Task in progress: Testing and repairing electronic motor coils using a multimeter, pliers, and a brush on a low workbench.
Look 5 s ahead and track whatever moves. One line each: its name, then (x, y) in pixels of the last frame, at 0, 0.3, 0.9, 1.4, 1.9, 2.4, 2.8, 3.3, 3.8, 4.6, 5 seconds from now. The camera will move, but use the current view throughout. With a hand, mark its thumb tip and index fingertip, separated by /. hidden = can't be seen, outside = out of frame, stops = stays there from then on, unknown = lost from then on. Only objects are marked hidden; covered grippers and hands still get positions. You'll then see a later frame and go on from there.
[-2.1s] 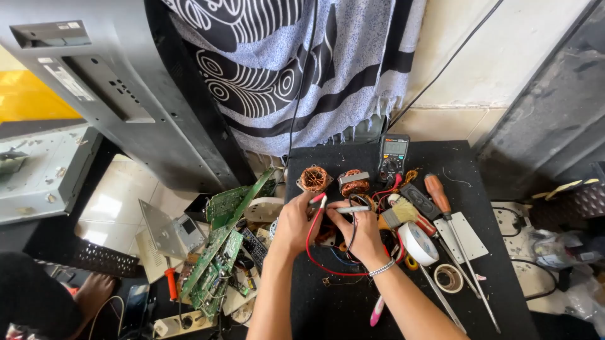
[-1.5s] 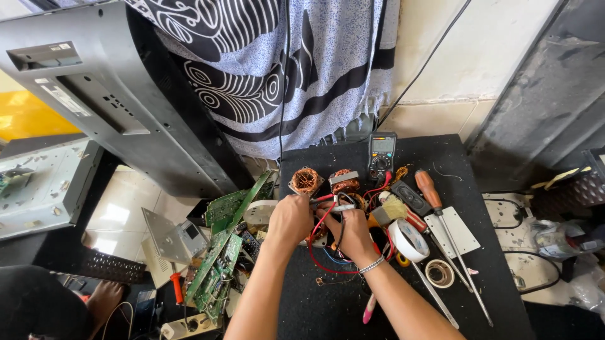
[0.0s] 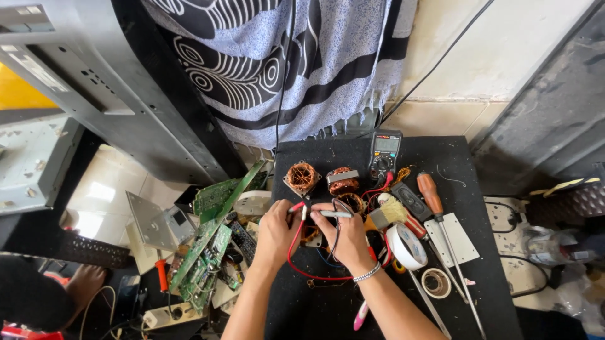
multimeter probe with red lead: (295, 208) (293, 220) (299, 233) (290, 208) (308, 216) (307, 212) (284, 204) (226, 233) (228, 242) (221, 256) (219, 260)
gray multimeter probe with black lead: (334, 214) (333, 217) (329, 216) (327, 211) (328, 211) (328, 214) (338, 216) (332, 219) (333, 219) (334, 216) (321, 222)
left hand: (300, 216)/(294, 217) (295, 223)/(299, 213) (301, 233)/(300, 222) (300, 226)/(301, 222) (297, 223)/(292, 226) (299, 219)/(296, 228) (299, 215)/(296, 226) (248, 239)/(265, 227) (267, 233)/(265, 228) (275, 222)/(276, 223) (273, 222)/(276, 222)
right hand: (313, 212)/(312, 210) (310, 217)/(310, 213) (312, 221)/(312, 213) (306, 213)/(307, 210) (307, 215)/(310, 214) (306, 216)/(308, 214) (311, 216)/(312, 214) (307, 218)/(307, 218) (309, 219)/(307, 217) (307, 218)/(306, 214) (300, 227)/(297, 221)

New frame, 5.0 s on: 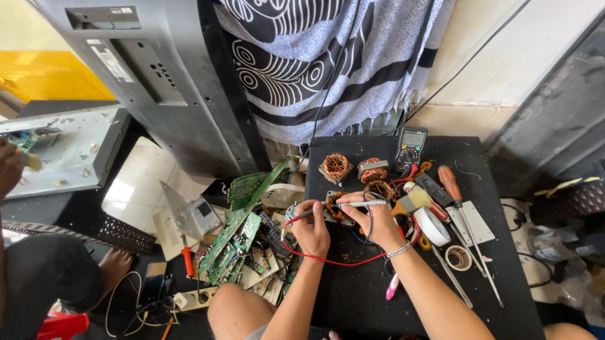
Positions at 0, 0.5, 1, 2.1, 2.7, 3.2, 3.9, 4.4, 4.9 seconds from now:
multimeter probe with red lead: (303, 214) (304, 216) (311, 223) (318, 264) (372, 293) stops
gray multimeter probe with black lead: (364, 203) (365, 206) (360, 204) (384, 278) stops
square motor stator with copper coils: (336, 205) (336, 205) (336, 205) (336, 205) (336, 205) (336, 205) (357, 218) (356, 215) (350, 227)
red utility knife: hidden hidden hidden (404, 245) (454, 259) (451, 289) (481, 297) (404, 233) (401, 241)
left hand: (316, 203)/(318, 204) (317, 204)/(318, 204) (309, 202)/(311, 200) (318, 225)/(315, 214) (331, 243)/(337, 226) (369, 223)/(325, 196) (373, 234)/(347, 197) (357, 221)/(341, 197) (359, 229)/(336, 202)
right hand: (343, 208)/(339, 203) (340, 210)/(338, 205) (347, 204)/(348, 201) (424, 282)/(428, 267) (478, 278)/(476, 260) (469, 315)/(467, 297) (491, 306)/(471, 287) (398, 239)/(401, 215) (389, 239)/(391, 226)

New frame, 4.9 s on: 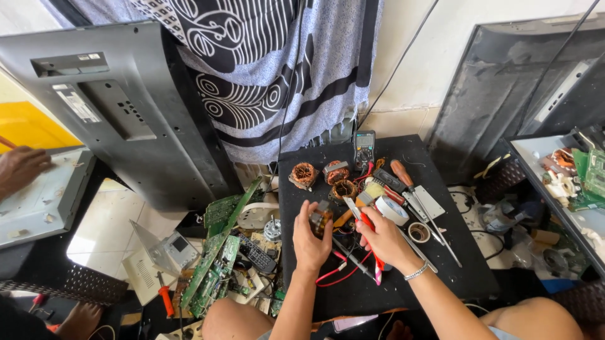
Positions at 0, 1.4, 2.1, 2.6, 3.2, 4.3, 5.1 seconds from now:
left hand: (330, 221)/(305, 200) (338, 220)/(320, 204) stops
right hand: (357, 224)/(356, 215) (340, 213)/(336, 208) (347, 210)/(345, 209) (347, 212)/(346, 208) (345, 211)/(343, 208) (341, 210)/(341, 207) (339, 213)/(339, 208)

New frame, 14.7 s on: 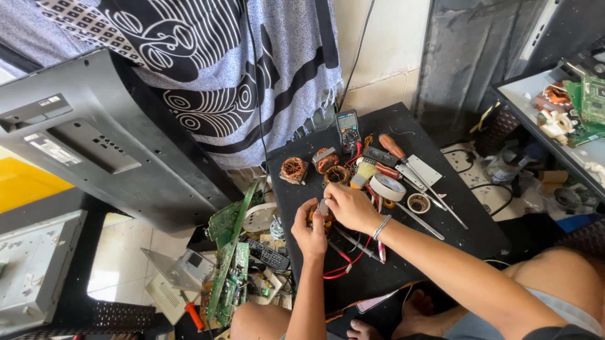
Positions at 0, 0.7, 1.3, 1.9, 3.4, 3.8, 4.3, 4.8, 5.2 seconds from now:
red utility knife: hidden hidden hidden hidden (354, 200) (356, 199) (337, 201) (349, 217) (367, 236)
left hand: (317, 212)/(317, 202) (316, 212)/(316, 202) (314, 212)/(315, 202) (314, 212)/(314, 201) (321, 217)/(320, 208) (322, 215)/(316, 205) (319, 218)/(309, 203) (335, 220)/(301, 204) (328, 225)/(304, 198)
right hand: (330, 201)/(330, 200) (329, 201)/(330, 200) (327, 205)/(329, 202) (324, 206)/(324, 206) (340, 190)/(339, 187) (345, 196)/(345, 189) (330, 202)/(326, 195) (334, 207)/(331, 202) (340, 213)/(338, 208)

